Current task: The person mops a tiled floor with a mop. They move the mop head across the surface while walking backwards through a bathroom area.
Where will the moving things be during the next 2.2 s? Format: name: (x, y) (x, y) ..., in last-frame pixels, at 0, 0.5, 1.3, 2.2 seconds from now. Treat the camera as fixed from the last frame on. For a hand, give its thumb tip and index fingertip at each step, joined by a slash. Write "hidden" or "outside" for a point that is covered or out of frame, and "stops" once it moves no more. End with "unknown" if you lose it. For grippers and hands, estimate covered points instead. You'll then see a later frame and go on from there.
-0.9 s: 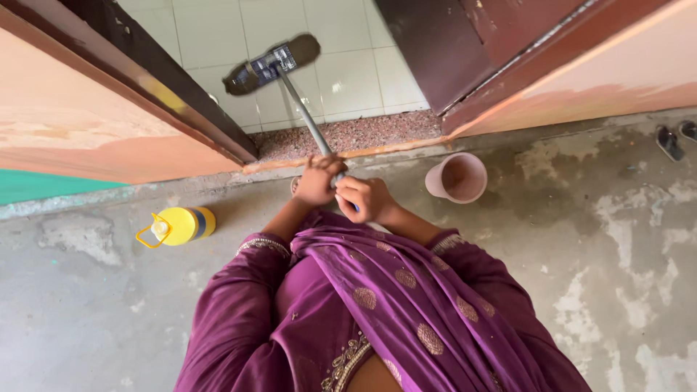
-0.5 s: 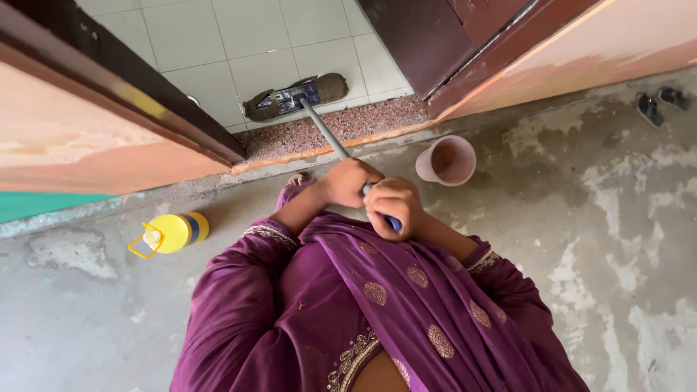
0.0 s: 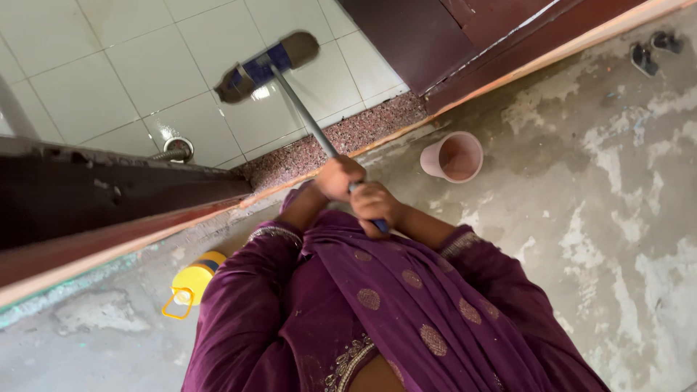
blue flat mop with gray handle: (306, 115) (308, 114) (396, 220) (356, 99)
left hand: (362, 191)/(358, 182) (343, 191)/(343, 186) (425, 283)/(425, 275) (367, 179)/(364, 176)
right hand: (363, 219)/(364, 215) (344, 225)/(350, 222) (431, 329)/(438, 318) (368, 212)/(374, 209)

